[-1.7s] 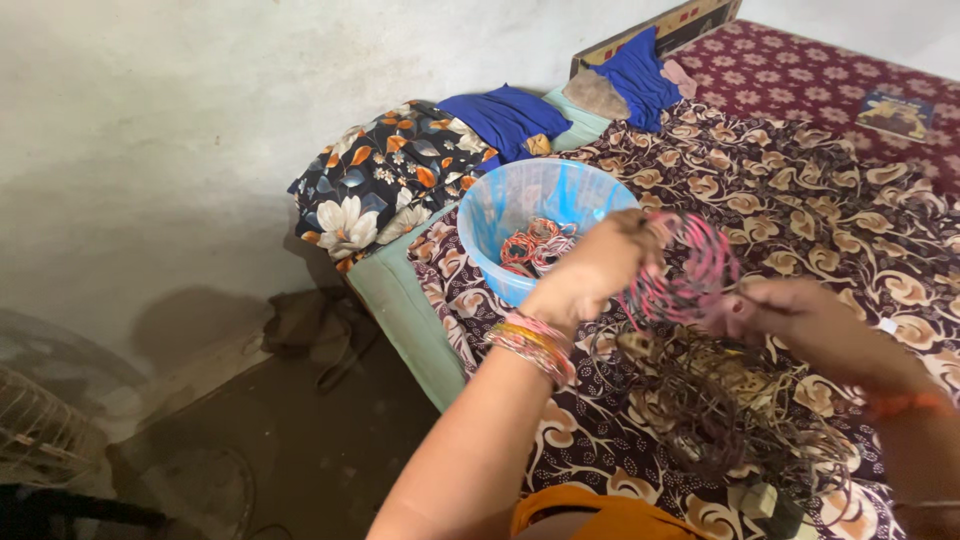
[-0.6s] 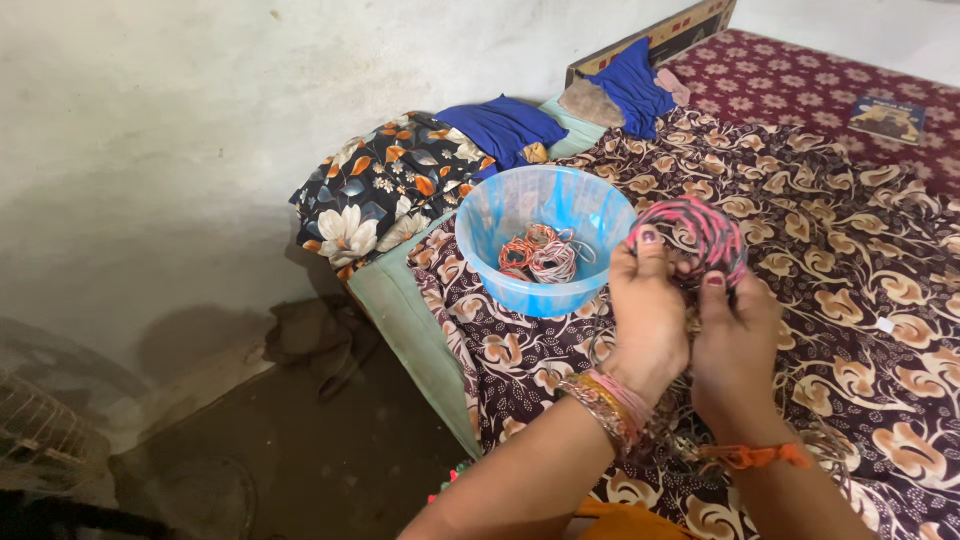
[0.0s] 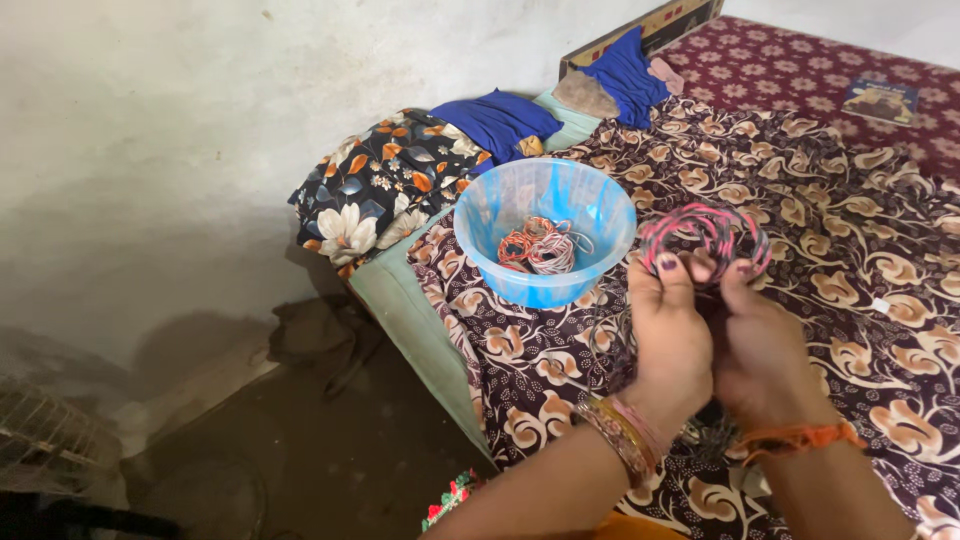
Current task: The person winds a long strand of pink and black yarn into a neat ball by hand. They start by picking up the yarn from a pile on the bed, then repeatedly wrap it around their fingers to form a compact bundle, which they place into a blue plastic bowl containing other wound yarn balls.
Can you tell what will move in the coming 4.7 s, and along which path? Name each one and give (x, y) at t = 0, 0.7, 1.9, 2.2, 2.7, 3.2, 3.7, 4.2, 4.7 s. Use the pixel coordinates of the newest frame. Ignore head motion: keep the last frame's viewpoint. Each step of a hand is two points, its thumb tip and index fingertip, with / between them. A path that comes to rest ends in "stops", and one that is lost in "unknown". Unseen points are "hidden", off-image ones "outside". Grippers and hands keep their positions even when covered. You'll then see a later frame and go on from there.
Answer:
pink and black yarn coil: (705, 249) (722, 300) (712, 265) (706, 248) (674, 214) (694, 209) (699, 216) (737, 223) (738, 264)
left hand: (670, 262)/(683, 260) (723, 331)/(730, 197) (704, 232)/(694, 244) (690, 218)/(691, 221) (653, 191)/(651, 200) (664, 204)/(668, 201) (672, 216)/(675, 206) (706, 231)/(703, 212) (730, 305)/(662, 207)
right hand: (739, 265)/(696, 260) (741, 296)/(729, 295) (782, 267)/(774, 307) (785, 255)/(774, 303) (764, 247)/(745, 266) (704, 226)/(694, 216) (696, 228)/(697, 213) (729, 238)/(721, 232) (765, 270)/(771, 243)

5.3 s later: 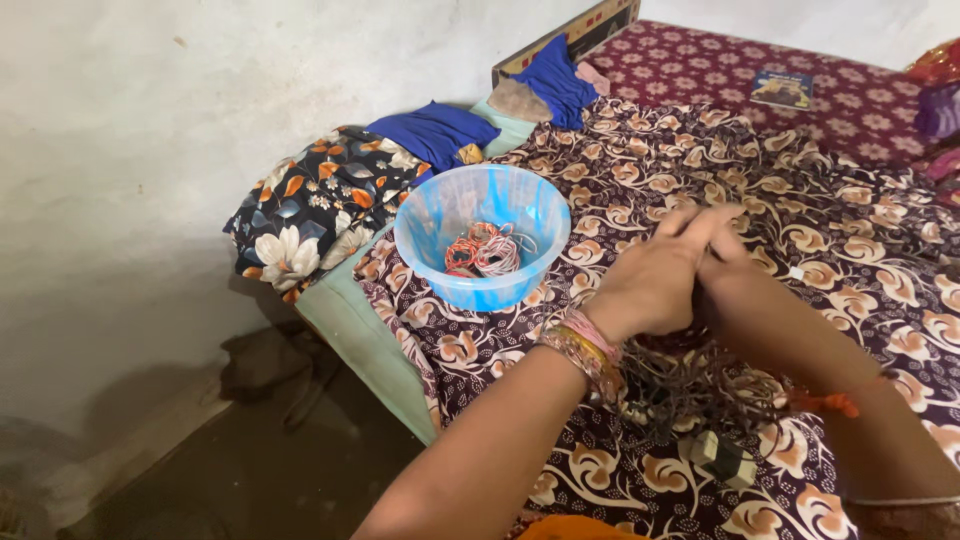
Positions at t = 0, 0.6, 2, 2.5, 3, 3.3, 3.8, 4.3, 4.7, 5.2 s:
pink and black yarn coil: (693, 318) (728, 245) (646, 203) (643, 221) (576, 221) (550, 214) (507, 200) (522, 205) (516, 243) (531, 253)
left hand: (672, 297)/(740, 201) (700, 251)/(742, 158) (635, 182)/(633, 158) (651, 199)/(645, 185) (569, 198)/(568, 182) (551, 189)/(552, 177) (504, 177)/(513, 170) (509, 178)/(517, 167) (504, 232)/(509, 226) (516, 256)/(523, 256)
right hand: (699, 293)/(679, 278) (724, 263)/(701, 200) (808, 219)/(791, 214) (771, 264)/(770, 272) (738, 267)/(711, 267) (627, 275)/(605, 235) (591, 210)/(574, 217) (556, 218)/(557, 213) (522, 223)/(525, 231) (516, 245)/(534, 244)

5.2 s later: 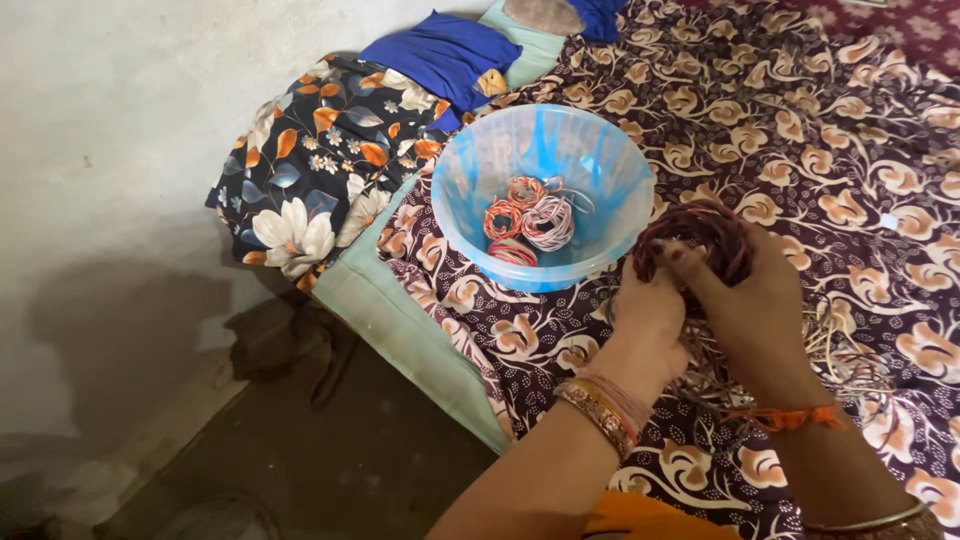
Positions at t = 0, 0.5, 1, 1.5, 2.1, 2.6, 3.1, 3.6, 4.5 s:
pink and black yarn coil: (693, 247) (734, 282) (790, 321) (780, 332) (780, 284) (815, 242) (772, 236) (793, 231) (851, 253)
left hand: (667, 250)/(660, 242) (715, 293)/(757, 206) (770, 305)/(836, 221) (793, 314)/(804, 270) (787, 258)/(782, 238) (785, 209)/(771, 219) (727, 234)/(720, 232) (759, 233)/(763, 208) (804, 262)/(768, 256)
right hand: (689, 245)/(700, 235) (735, 273)/(723, 248) (781, 308)/(784, 295) (861, 308)/(822, 278) (908, 266)/(902, 279) (898, 232)/(882, 232) (842, 259)/(825, 258) (819, 262)/(782, 315) (901, 261)/(874, 249)

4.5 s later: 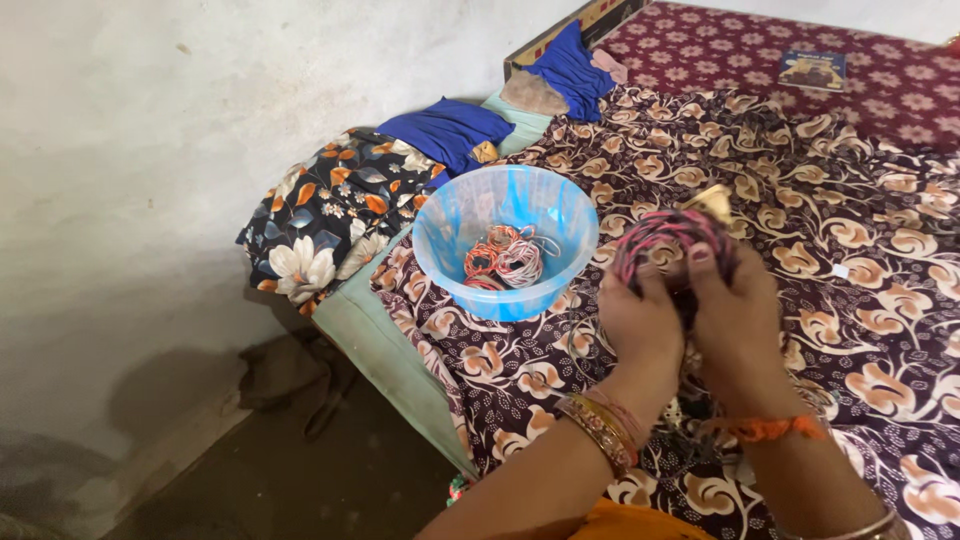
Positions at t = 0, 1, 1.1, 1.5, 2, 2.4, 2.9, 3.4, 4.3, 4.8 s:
pink and black yarn coil: (675, 252) (711, 357) (709, 355) (733, 354) (736, 304) (738, 291) (689, 247) (763, 272) (746, 281) (775, 294)
left hand: (647, 261)/(632, 261) (717, 363)/(719, 264) (736, 359)/(741, 294) (764, 323)/(759, 297) (766, 270)/(749, 253) (786, 267)/(768, 246) (693, 210)/(676, 194) (796, 239)/(779, 220) (763, 237)/(742, 224) (794, 255)/(778, 234)
right hand: (695, 252)/(686, 247) (731, 337)/(729, 293) (754, 343)/(750, 297) (762, 353)/(762, 342) (820, 319)/(805, 305) (850, 304)/(829, 307) (887, 311)/(889, 316) (771, 328)/(750, 266) (772, 310)/(763, 249) (747, 345)/(724, 309)

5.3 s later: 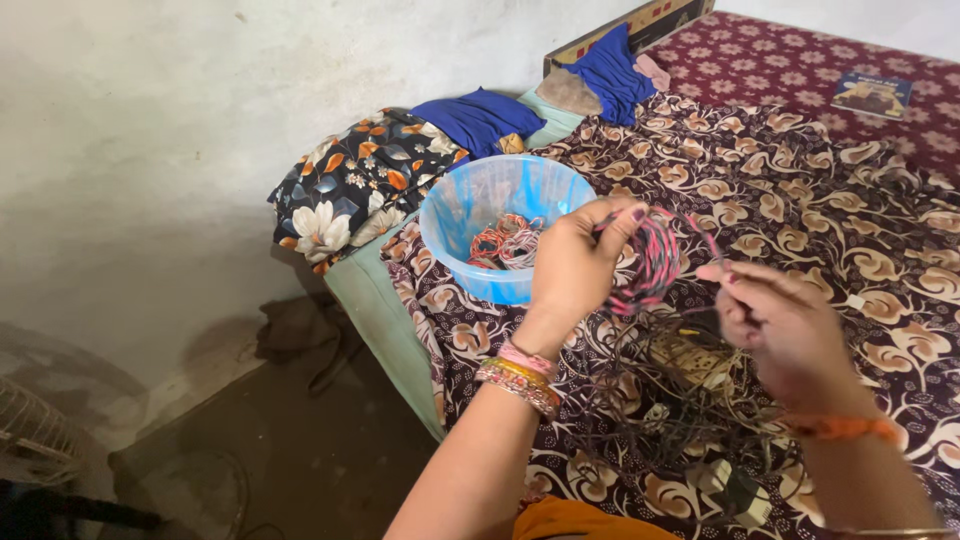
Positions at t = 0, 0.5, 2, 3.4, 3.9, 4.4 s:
pink and black yarn coil: (642, 261) (640, 239) (539, 224) (534, 232) (550, 240) (558, 288)
left hand: (642, 210)/(637, 202) (602, 211)/(603, 199) (522, 193)/(525, 213) (505, 248)/(522, 247) (522, 247)/(550, 255) (555, 294)/(570, 201)
right hand: (730, 277)/(698, 277) (666, 277)/(643, 267) (608, 223)/(616, 239) (537, 247)/(537, 244) (546, 258)/(561, 222) (557, 290)/(555, 268)

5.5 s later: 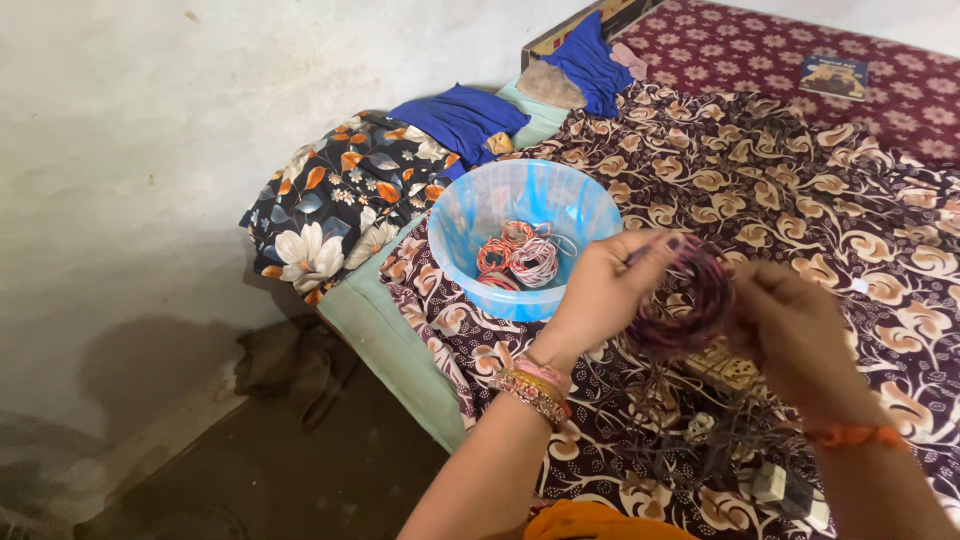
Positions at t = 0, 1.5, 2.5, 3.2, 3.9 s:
pink and black yarn coil: (679, 297) (686, 230) (696, 311) (671, 237) (679, 250)
left hand: (668, 249)/(680, 239) (687, 258)/(678, 247) (734, 311)/(736, 224) (652, 190)/(657, 182) (640, 232)/(644, 218)
right hand: (736, 281)/(717, 293) (719, 250)/(720, 226) (725, 287)/(704, 244) (762, 266)/(744, 291) (691, 274)/(700, 255)

